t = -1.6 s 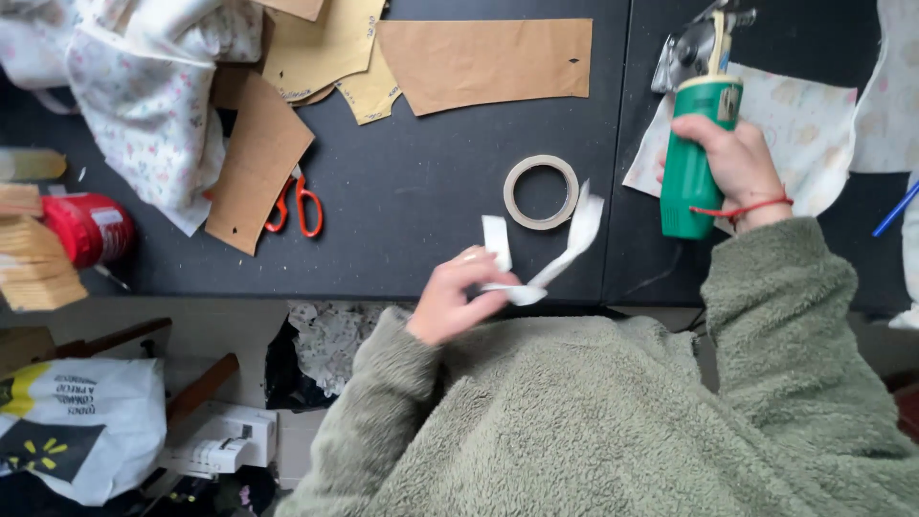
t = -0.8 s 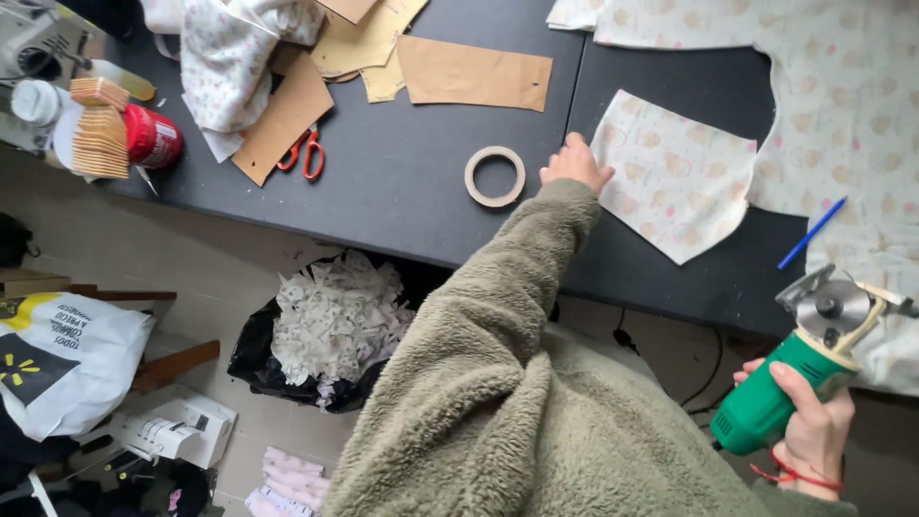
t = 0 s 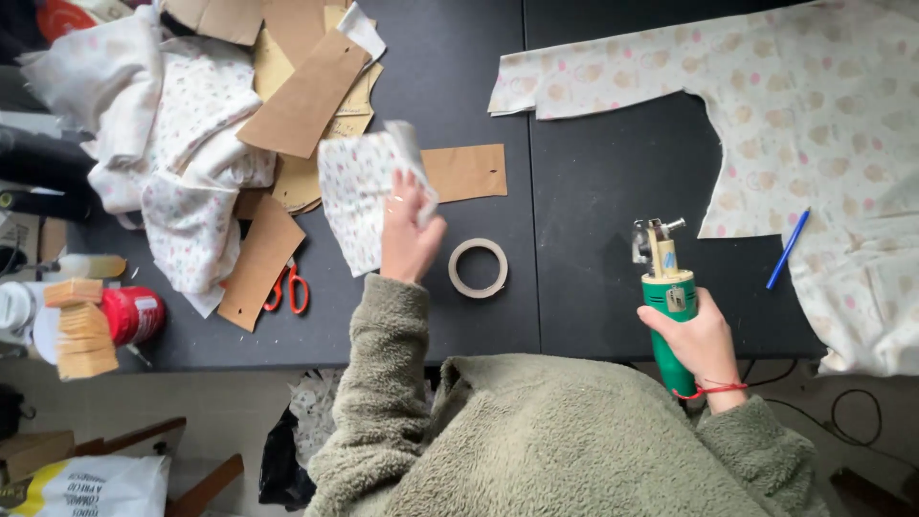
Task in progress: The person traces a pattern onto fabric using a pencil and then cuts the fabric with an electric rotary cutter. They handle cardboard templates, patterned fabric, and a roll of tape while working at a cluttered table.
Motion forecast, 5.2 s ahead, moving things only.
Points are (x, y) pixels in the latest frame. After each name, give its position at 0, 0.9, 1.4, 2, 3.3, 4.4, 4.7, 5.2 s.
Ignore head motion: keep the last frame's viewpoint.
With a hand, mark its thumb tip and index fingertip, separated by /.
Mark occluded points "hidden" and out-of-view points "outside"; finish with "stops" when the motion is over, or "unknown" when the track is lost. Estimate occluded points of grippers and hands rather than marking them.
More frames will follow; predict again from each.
green electric rotary cutter: (669, 304) (678, 152) (674, 134) (667, 113) (712, 262) (648, 329) (645, 314) (631, 283)
floral shaped fabric piece: (366, 194) (380, 217) stops
long pastel printed fabric piece: hidden (533, 63) (533, 63) (533, 63) (571, 177) (582, 191) stops
left hand: (433, 219)/(426, 203) (608, 113)/(616, 80) (607, 124)/(619, 97) (608, 119)/(618, 95) (575, 290)/(591, 285) (579, 295)/(597, 281) stops
right hand: (643, 311)/(671, 300) (658, 148)/(666, 155) (655, 132)/(663, 139) (649, 108)/(654, 118) (694, 266)/(696, 265) (629, 336)/(646, 320) (625, 321)/(639, 306) (612, 289)/(625, 272)

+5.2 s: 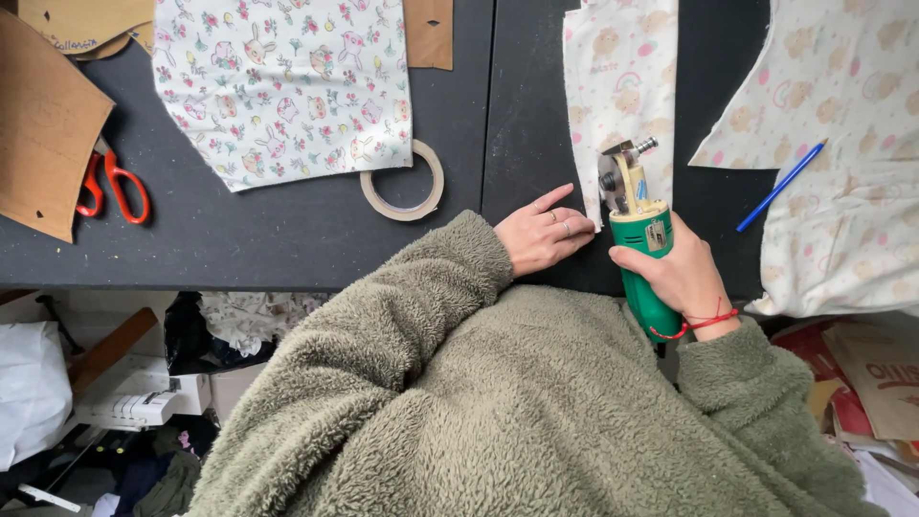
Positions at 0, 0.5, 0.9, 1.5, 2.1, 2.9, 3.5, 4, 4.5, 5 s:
green electric rotary cutter: (642, 244) (637, 191) (630, 144) (619, 67) (770, 185) (685, 295) (700, 247) (703, 246) (706, 229) (708, 211)
long pastel printed fabric piece: (623, 93) (626, 58) (637, 10) outside outside (550, 169) (529, 169) (528, 175) (522, 179) (517, 179)
thin pastel fabric strip: hidden (583, 163) (585, 144) (546, 142) hidden hidden hidden hidden hidden hidden
left hand: (565, 244)/(592, 232) (564, 244)/(592, 233) (566, 244)/(591, 233) (511, 261)/(529, 249) (513, 268)/(525, 256) (552, 232)/(579, 207) (597, 208)/(623, 185) stops
right hand: (617, 250)/(637, 223) (613, 202)/(630, 176) (603, 156)/(616, 141) (595, 80)/(606, 70) (738, 197)/(746, 169) (665, 307)/(678, 277) (677, 258)/(690, 222) (680, 265)/(690, 225) (682, 250)/(691, 208) (687, 237)/(694, 184)

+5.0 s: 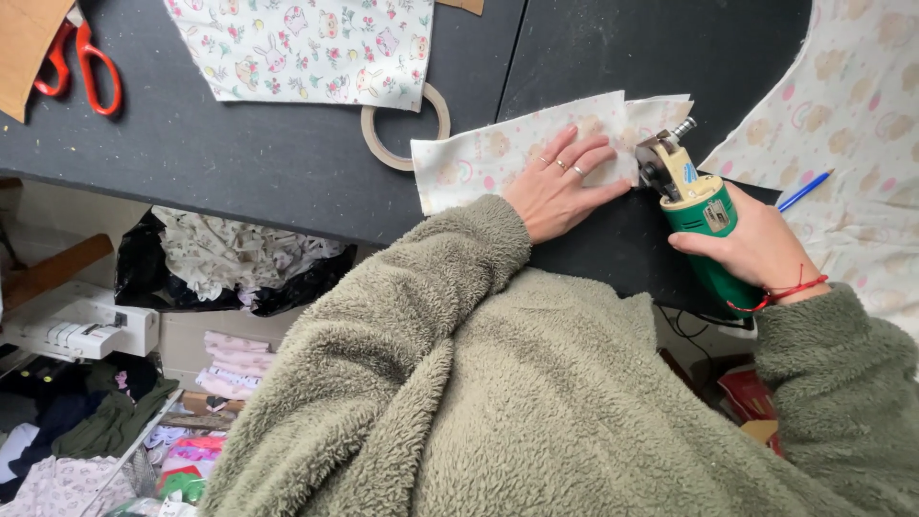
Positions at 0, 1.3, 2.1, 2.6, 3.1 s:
green electric rotary cutter: (699, 218) (684, 158) (678, 150) (721, 165) (714, 190)
long pastel printed fabric piece: (520, 149) (509, 148) (508, 149) (573, 157) (574, 88)
left hand: (596, 201)/(627, 180) (598, 189)/(617, 185) (596, 196)/(613, 191) (574, 151)/(582, 120) (556, 106)/(554, 68)
right hand: (674, 240)/(692, 190) (658, 187)/(673, 147) (650, 176)/(664, 133) (684, 181)/(720, 134) (680, 216)/(702, 201)

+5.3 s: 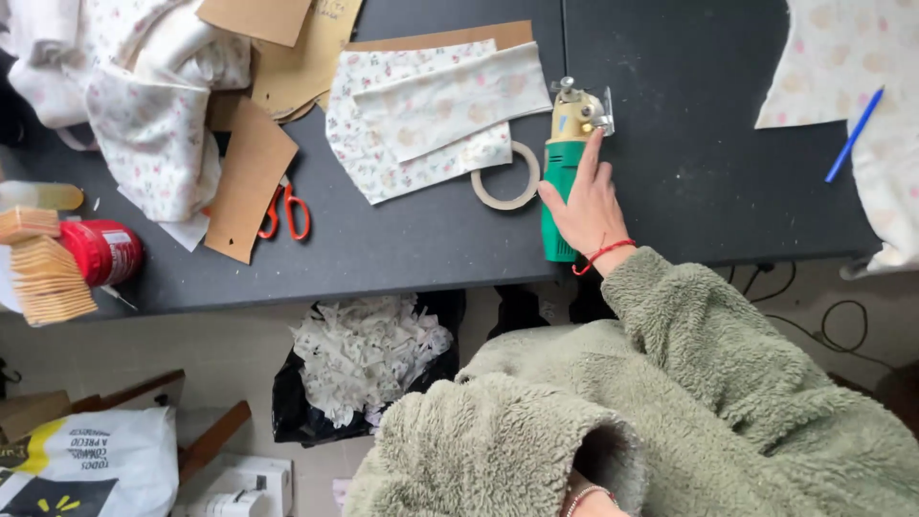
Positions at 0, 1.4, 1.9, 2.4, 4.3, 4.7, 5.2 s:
green electric rotary cutter: (570, 175) (511, 184) stops
large pastel printed fabric sheet: (862, 86) (769, 88) (844, 90) outside outside outside outside
blue pencil: (854, 135) hidden hidden outside hidden hidden hidden

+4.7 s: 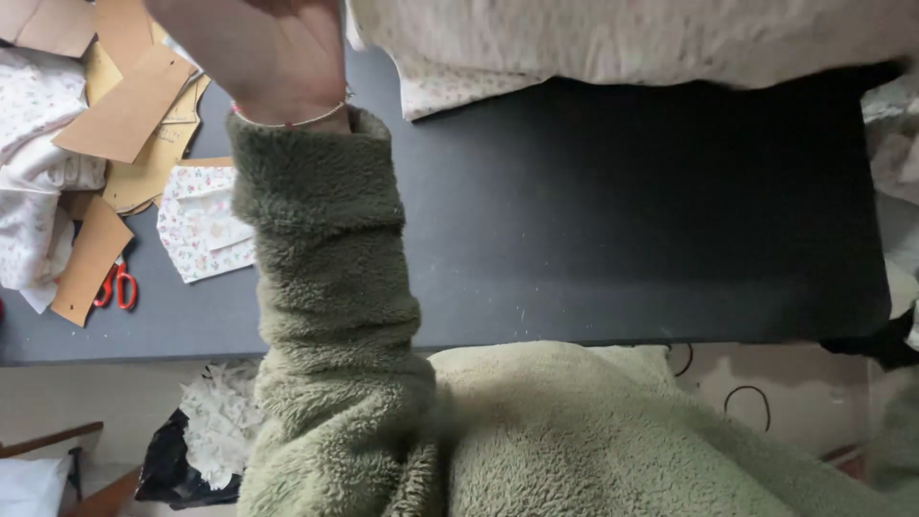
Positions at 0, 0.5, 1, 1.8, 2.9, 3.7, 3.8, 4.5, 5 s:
large pastel printed fabric sheet: (648, 192) (607, 142) (651, 211) (636, 249) (659, 228) (622, 222) (626, 224) (619, 228) (611, 222)
blue pencil: hidden hidden hidden outside (523, 155) (521, 106) stops

